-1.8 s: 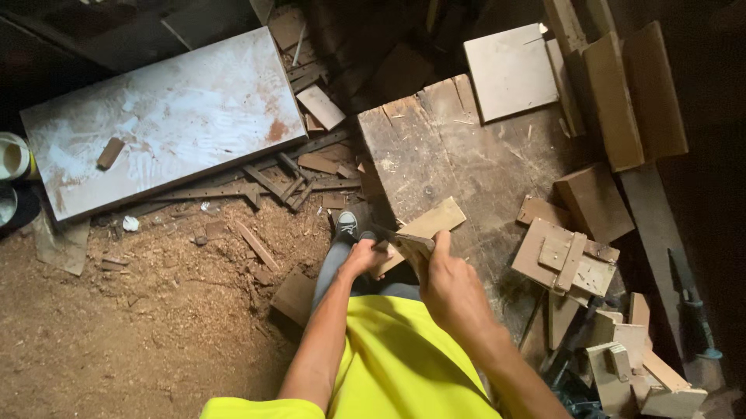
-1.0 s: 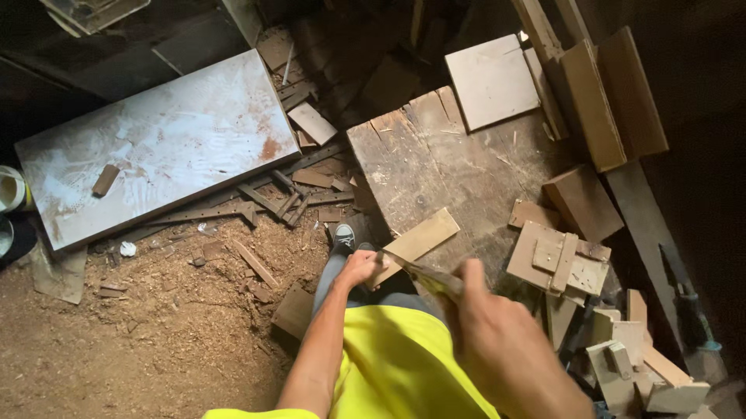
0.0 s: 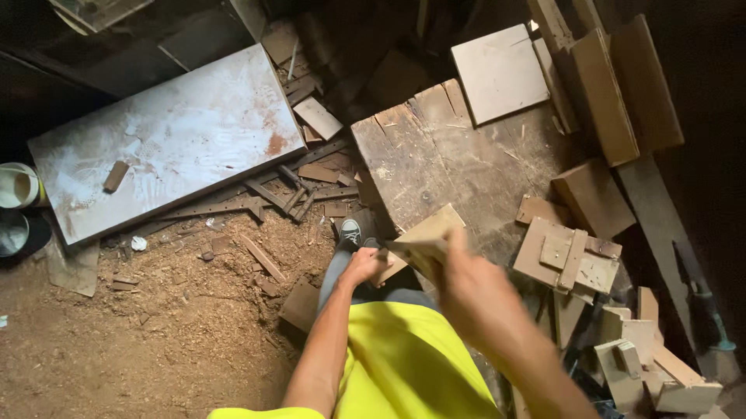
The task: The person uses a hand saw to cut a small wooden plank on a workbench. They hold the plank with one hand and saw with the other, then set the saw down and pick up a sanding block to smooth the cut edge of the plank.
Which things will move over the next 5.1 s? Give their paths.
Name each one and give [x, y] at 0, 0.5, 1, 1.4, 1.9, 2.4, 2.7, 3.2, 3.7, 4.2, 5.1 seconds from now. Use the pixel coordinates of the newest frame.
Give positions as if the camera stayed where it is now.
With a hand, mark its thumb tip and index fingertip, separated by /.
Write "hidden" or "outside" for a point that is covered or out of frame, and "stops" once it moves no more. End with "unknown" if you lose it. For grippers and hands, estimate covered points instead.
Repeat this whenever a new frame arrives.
small wooden plank: [420, 240] [419, 242] [417, 241] [416, 238] [416, 240] [423, 239] [423, 239] [425, 248] [407, 237] [416, 222] [521, 319]
hand saw with wooden handle: [417, 253] [420, 257] [402, 246] [392, 242] [394, 244] [390, 243] [388, 234] [431, 272] [544, 305] [466, 228] [494, 228]
left hand: [392, 263]/[386, 265] [393, 261]/[384, 265] [392, 260]/[387, 262] [392, 260]/[387, 255] [390, 262]/[385, 262] [390, 265]/[387, 261] [389, 266]/[384, 258] [391, 266]/[386, 268] [383, 256]/[379, 255] [382, 260]/[378, 252] [491, 266]/[524, 288]
right hand: [441, 274]/[453, 250] [453, 272]/[456, 259] [420, 254]/[432, 235] [402, 245]/[416, 229] [409, 250]/[418, 232] [405, 245]/[402, 234] [396, 247]/[406, 228] [458, 294]/[464, 271] [611, 325]/[616, 312] [470, 315]/[471, 290] [517, 359]/[520, 337]

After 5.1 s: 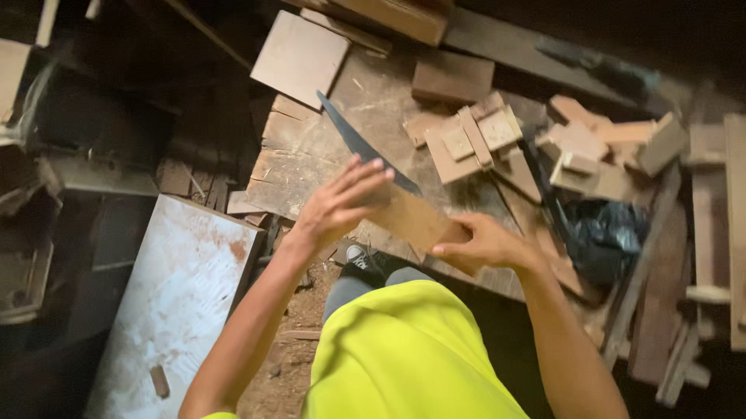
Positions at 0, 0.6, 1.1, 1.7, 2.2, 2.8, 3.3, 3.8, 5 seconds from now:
small wooden plank: [417, 223] [457, 192] [457, 230] [408, 230] [354, 234] [352, 247] [352, 253] [356, 239] [365, 241]
black claw hammer: [545, 192] [545, 192] [524, 179] [542, 177] [528, 191] [415, 192] [366, 212] [363, 225] [358, 225]
left hand: [362, 206]/[386, 204] [408, 108]/[445, 101] [471, 190]/[474, 198] [397, 217]/[402, 224] [354, 228]/[347, 228] [350, 239]/[355, 239] [347, 241]/[351, 243] [356, 241]/[359, 247] [358, 239]/[363, 243]
right hand: [439, 256]/[441, 233] [475, 220]/[473, 218] [530, 217]/[529, 218] [545, 211]/[542, 212] [494, 240]/[497, 240] [413, 227]/[419, 230] [366, 231]/[389, 232] [366, 238]/[385, 234] [377, 237]/[395, 235]

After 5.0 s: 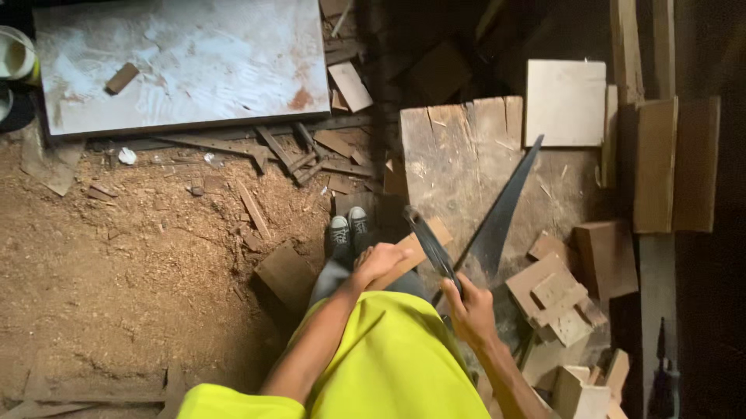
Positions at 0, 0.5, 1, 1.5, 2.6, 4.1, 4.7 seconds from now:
small wooden plank: [406, 255] [399, 258] [432, 203] [423, 220] [393, 253] [388, 248] [386, 245]
hand saw with wooden handle: [491, 236] [491, 236] [491, 236] [491, 236] [491, 236] [458, 275] [478, 303]
black claw hammer: [434, 249] [448, 256] [519, 287] [536, 304] [599, 318] stops
left hand: [409, 250]/[398, 251] [411, 244]/[395, 253] [427, 208]/[407, 205] [427, 219]/[405, 214] [404, 245]/[388, 249] [399, 239]/[383, 245] [397, 237]/[380, 243]
right hand: [445, 280]/[451, 291] [453, 276]/[455, 294] [504, 291]/[495, 315] [508, 319]/[513, 333] [512, 313]/[521, 303] [487, 325]/[485, 321] [504, 343]/[496, 336]

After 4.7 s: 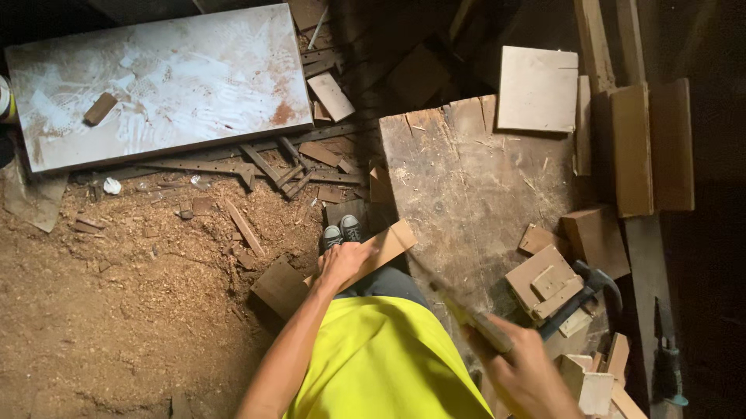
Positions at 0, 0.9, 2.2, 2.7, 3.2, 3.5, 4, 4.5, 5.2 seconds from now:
small wooden plank: [366, 256] [371, 258] [370, 266] stops
hand saw with wooden handle: [455, 305] [460, 284] [433, 270] [438, 284] [441, 284] [440, 280] [419, 258] [410, 255] [411, 244]
left hand: [375, 247]/[360, 255] [373, 250]/[364, 255] [388, 281]/[361, 251] [388, 287]/[360, 260] [387, 286]/[362, 258] [388, 286]/[363, 255] [390, 282]/[363, 259] [388, 279]/[362, 258] [385, 274]/[365, 255]
right hand: [481, 342]/[474, 336] [490, 319]/[477, 303] [443, 301]/[446, 295] [459, 324]/[458, 298] [449, 309]/[458, 300] [455, 311]/[456, 294] [435, 295]/[432, 284] [425, 292]/[424, 281] [428, 278]/[426, 265]

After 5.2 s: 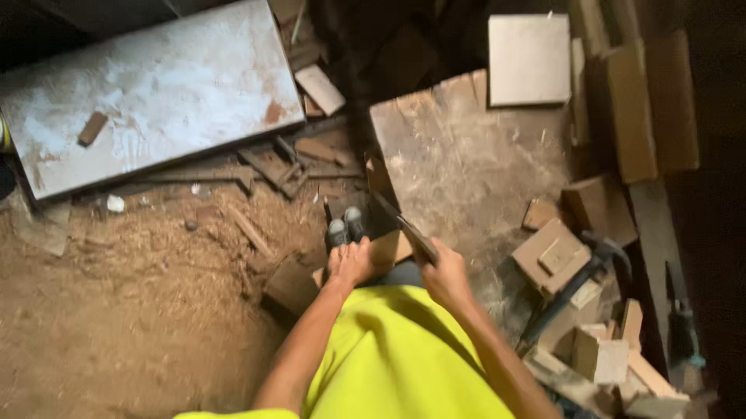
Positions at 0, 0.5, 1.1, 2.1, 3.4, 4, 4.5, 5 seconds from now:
hand saw with wooden handle: [408, 230] [487, 310] [494, 312] [470, 293] [494, 298] [427, 241] [426, 243] [502, 299]
right hand: [427, 263]/[425, 249] [522, 346]/[516, 328] [513, 333]/[507, 319] [500, 326]/[501, 304] [530, 329]/[521, 313] [457, 269]/[445, 245] [457, 273]/[453, 257] [540, 328]/[527, 305]

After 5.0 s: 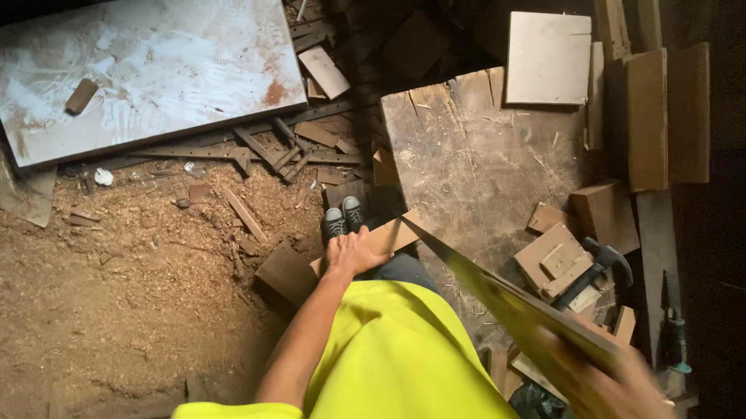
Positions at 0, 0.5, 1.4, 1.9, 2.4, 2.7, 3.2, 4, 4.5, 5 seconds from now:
small wooden plank: [371, 243] [372, 244] [375, 248] [374, 245] [373, 239] [374, 242] [373, 239] [373, 231] [419, 220] [465, 235]
hand saw with wooden handle: [507, 305] [422, 233] [478, 309] [485, 295] [456, 262] [469, 275] [490, 311] [509, 226] [531, 234] [580, 280]
left hand: [394, 257]/[363, 234] [389, 255]/[359, 233] [393, 261]/[364, 231] [393, 260]/[364, 232] [391, 255]/[364, 227] [393, 256]/[363, 227] [391, 254]/[360, 229] [391, 245]/[362, 225] [432, 241]/[403, 214] [471, 247]/[446, 223]
right hand: [544, 337]/[531, 313] [437, 259]/[430, 249] [505, 350]/[505, 304] [520, 341]/[509, 325] [479, 295]/[467, 275] [494, 311]/[485, 305] [514, 354]/[495, 329] [536, 292]/[531, 301] [538, 309]/[533, 313] [545, 338]/[532, 345]

